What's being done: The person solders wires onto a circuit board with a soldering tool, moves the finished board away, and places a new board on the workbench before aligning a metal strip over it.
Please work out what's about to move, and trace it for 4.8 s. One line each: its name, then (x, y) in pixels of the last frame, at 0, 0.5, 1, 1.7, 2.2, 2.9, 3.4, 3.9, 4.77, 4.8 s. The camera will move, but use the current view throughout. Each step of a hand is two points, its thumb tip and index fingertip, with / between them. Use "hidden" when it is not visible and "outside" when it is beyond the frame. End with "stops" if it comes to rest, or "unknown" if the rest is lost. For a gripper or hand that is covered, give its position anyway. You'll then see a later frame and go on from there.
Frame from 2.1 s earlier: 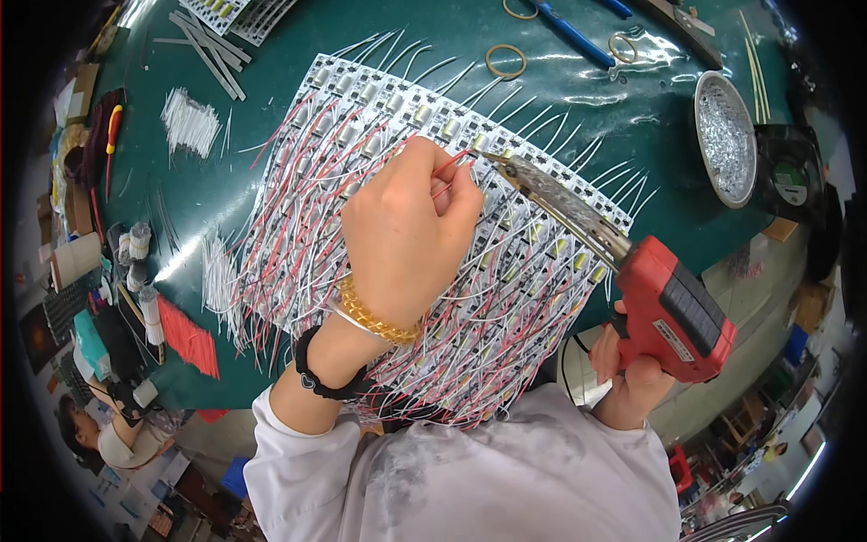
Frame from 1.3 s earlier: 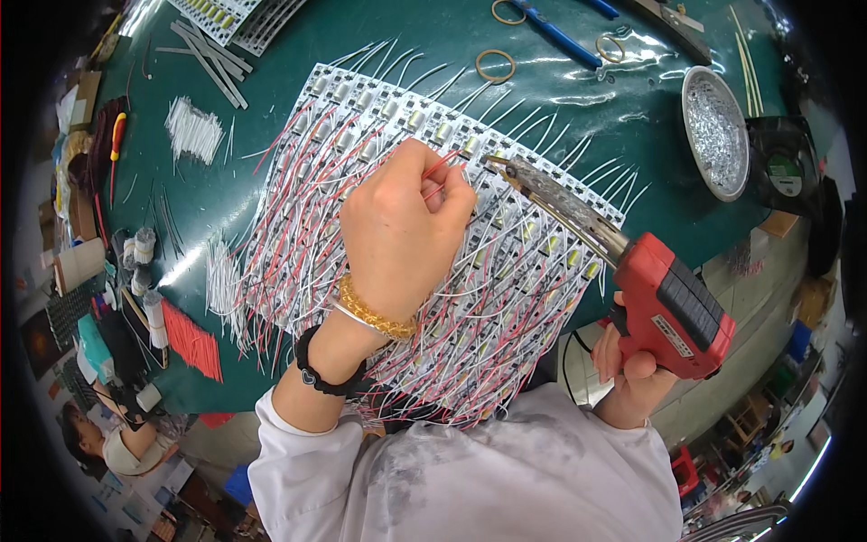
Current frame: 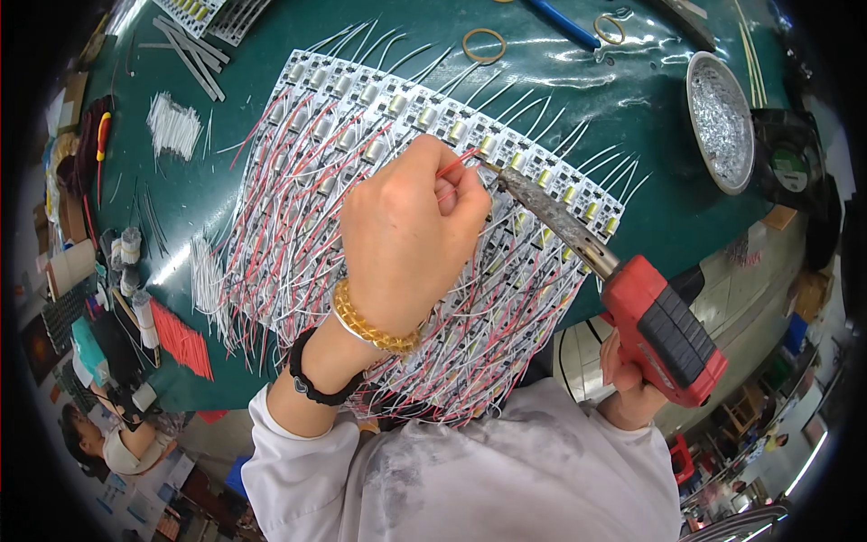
red soldering gun: (637, 298) (659, 290) (695, 307) (662, 304) (678, 314) (689, 326) (664, 321) (688, 327) (706, 322) (711, 323)
small bunch of red wires: (458, 163) (458, 157) (502, 186) (474, 210) (475, 206) hidden hidden hidden hidden hidden
left hand: (464, 177)/(451, 184) (465, 175)/(452, 183) (482, 196)/(475, 197) (496, 196)/(482, 204) (494, 192)/(480, 198) (523, 216)/(516, 220) (514, 207)/(508, 218) (523, 203)/(512, 217) (530, 198)/(516, 212) (530, 198)/(516, 212)
right hand: (602, 371)/(608, 334) (627, 384)/(645, 321) (672, 397)/(664, 313) (632, 392)/(642, 309) (667, 397)/(648, 342) (679, 404)/(663, 321) (669, 401)/(650, 332) (662, 407)/(667, 330) (673, 404)/(671, 315) (678, 405)/(672, 314)

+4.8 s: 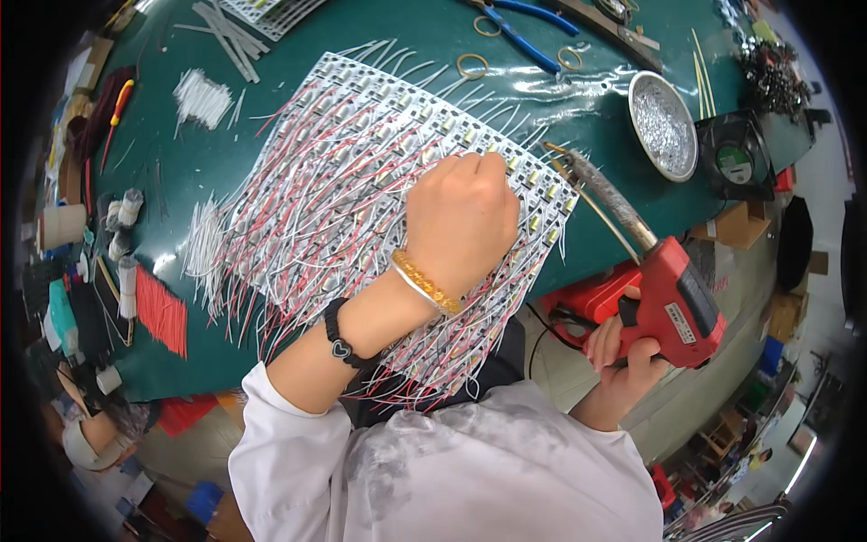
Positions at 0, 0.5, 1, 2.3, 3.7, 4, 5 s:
red soldering gun: (667, 278) (680, 261) (670, 261) (656, 315) (667, 314) (674, 325) (659, 325)
small bunch of red wires: hidden hidden (161, 308) (515, 200) hidden (538, 217) (533, 217)
left hand: (501, 184)/(490, 193) (162, 302)/(147, 296) (170, 309)/(163, 308) (513, 205)/(500, 207) (507, 187)/(500, 190) (534, 220)/(527, 225) (533, 220)/(523, 224)
right hand: (650, 350)/(631, 283) (670, 326)/(640, 263) (661, 319)/(640, 261) (656, 382)/(627, 316) (659, 377)/(639, 311) (665, 390)/(646, 323) (623, 387)/(631, 337)

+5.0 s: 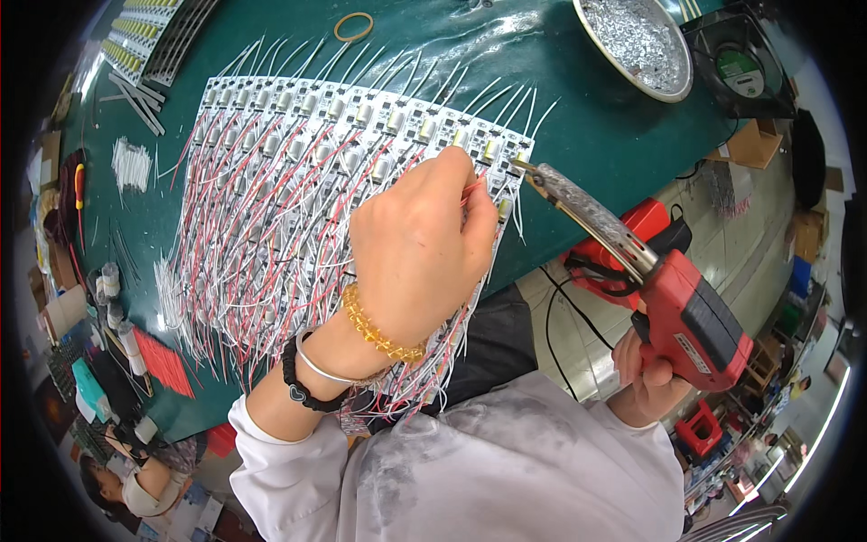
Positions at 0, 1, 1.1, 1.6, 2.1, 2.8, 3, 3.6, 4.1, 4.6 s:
red soldering gun: (673, 291) (684, 301) (671, 297) (650, 299) (692, 294) (677, 232) (616, 287) (582, 308) (664, 272) (686, 259)
pile of long white wires: (168, 295) (168, 295) (168, 295) (168, 295) (168, 295) (168, 295) (168, 295) (174, 298) (167, 289) (167, 278)
small bunch of red wires: (474, 184) (493, 189) (495, 193) (491, 197) hidden hidden hidden hidden hidden hidden
left hand: (477, 189)/(462, 197) (505, 186)/(485, 199) (503, 190)/(483, 204) (499, 194)/(484, 202) (494, 185)/(478, 197) (143, 351)/(138, 353) (157, 293)/(158, 279) (158, 304)/(161, 288) (219, 319)/(202, 304) (180, 308)/(175, 305)
right hand: (630, 377)/(640, 306) (678, 385)/(649, 305) (671, 382)/(643, 309) (639, 381)/(639, 312) (676, 380)/(650, 288) (661, 306)/(626, 226) (610, 360)/(571, 279) (603, 378)/(533, 311) (663, 339)/(613, 270) (677, 323)/(634, 250)

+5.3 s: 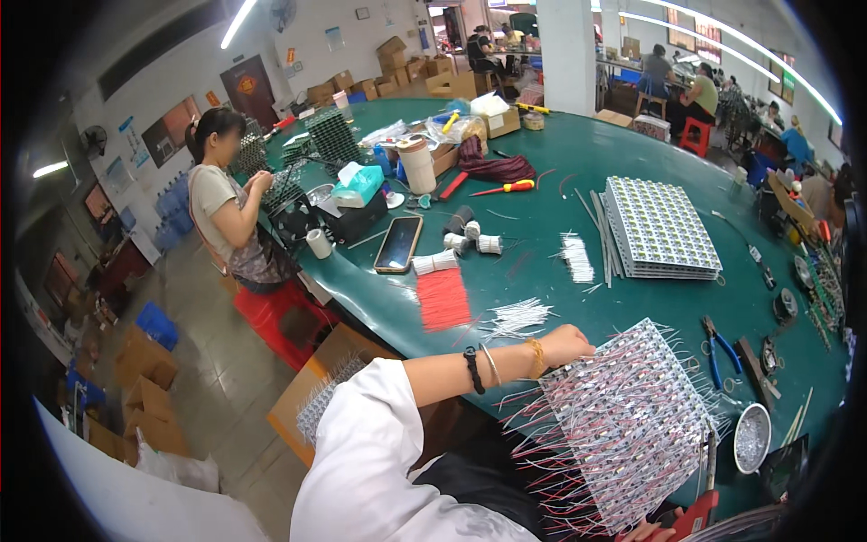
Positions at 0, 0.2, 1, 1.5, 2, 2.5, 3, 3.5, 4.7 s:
red soldering gun: (699, 512) (694, 514) (684, 522) (730, 479) (725, 478) (719, 527) (723, 539) (679, 520) (680, 495)
circuit board with red and white wires: (631, 420) (631, 420) (284, 342) (344, 429) (420, 404) (420, 404) (420, 404) (420, 404) hidden
bare white circuit board: (660, 224) (660, 224) (660, 224) (660, 224) (660, 224) (669, 231) (649, 394) (654, 405) (654, 405)
left hand: (598, 356)/(588, 348) (599, 356)/(589, 354) (234, 412)/(235, 399) (318, 458)/(321, 456) (468, 256)/(470, 239) (633, 242)/(616, 246) (604, 438)/(610, 410) (592, 520)/(591, 519) (611, 260)/(602, 256)
right hand: outside (659, 532)/(659, 528) (711, 526)/(699, 521) (716, 489)/(705, 469) (700, 491)/(706, 472) (694, 531)/(704, 517) (697, 537)/(713, 522) (647, 517)/(656, 511) (661, 495)/(680, 491)

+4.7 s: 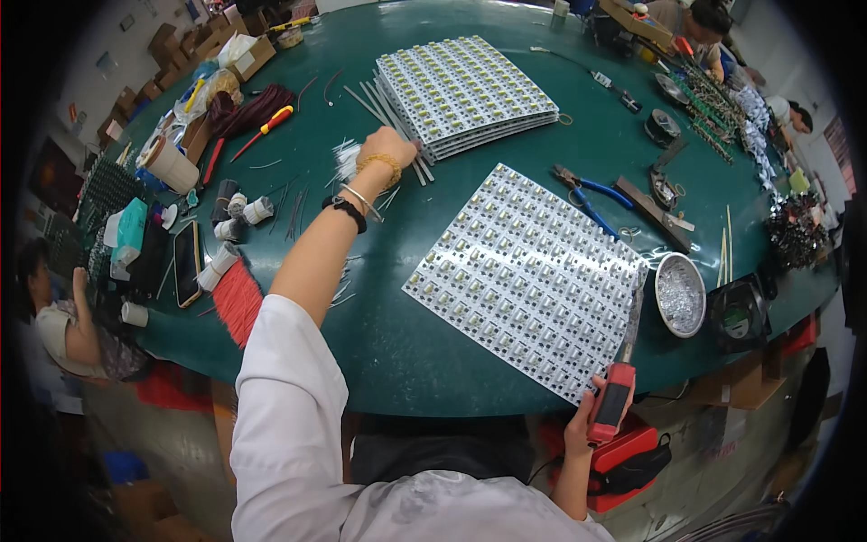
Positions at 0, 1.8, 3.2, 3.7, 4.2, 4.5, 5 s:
red soldering gun: (616, 386) (594, 383) hidden hidden hidden (599, 388) (628, 411)
thin metal strip: (415, 163) hidden hidden hidden hidden hidden (503, 335)
left hand: (404, 149)/(393, 148) (432, 283)/(441, 273) (536, 318)/(539, 303) (579, 341)/(583, 328) (603, 354)/(604, 343) (430, 281)/(429, 272) (390, 278)/(403, 245)
right hand: (592, 393)/(613, 382) (578, 389)/(603, 381) (581, 359)/(611, 351) (583, 358)/(613, 347) (576, 358)/(607, 346) (585, 391)/(611, 384) (592, 401)/(611, 389)

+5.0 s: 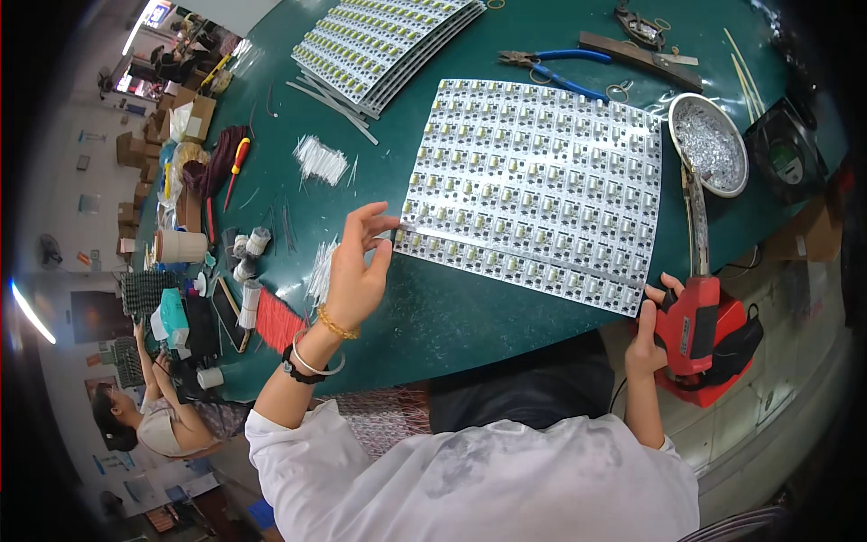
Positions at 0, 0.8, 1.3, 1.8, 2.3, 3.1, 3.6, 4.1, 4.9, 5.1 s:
red soldering gun: (694, 306) (686, 314) (699, 307) (698, 308) (732, 334) (682, 272) (702, 283) (692, 279) (757, 299) (750, 226)
thin metal strip: hidden hidden (336, 98) (280, 134) (535, 234) (531, 225) stops
thin metal strip: hidden hidden hidden (328, 104) (328, 104) (328, 104) (328, 104) (330, 103) (534, 192) (548, 196)
left hand: (385, 244)/(383, 207) (359, 132)/(342, 123) (376, 124)/(355, 124) (300, 154)/(306, 144) (399, 204)/(402, 212) (399, 195)/(408, 187) (367, 132)/(356, 135) (356, 119)/(359, 128) (408, 174)/(405, 186) (425, 166)/(422, 176)
right hand: (651, 302)/(668, 282) (638, 302)/(656, 282) (657, 297)/(673, 279) (658, 300)/(675, 282) (684, 313)/(700, 291) (650, 292)/(662, 274) (664, 293)/(687, 265) (659, 291)/(680, 263) (706, 309)/(730, 275) (706, 274)/(716, 229)

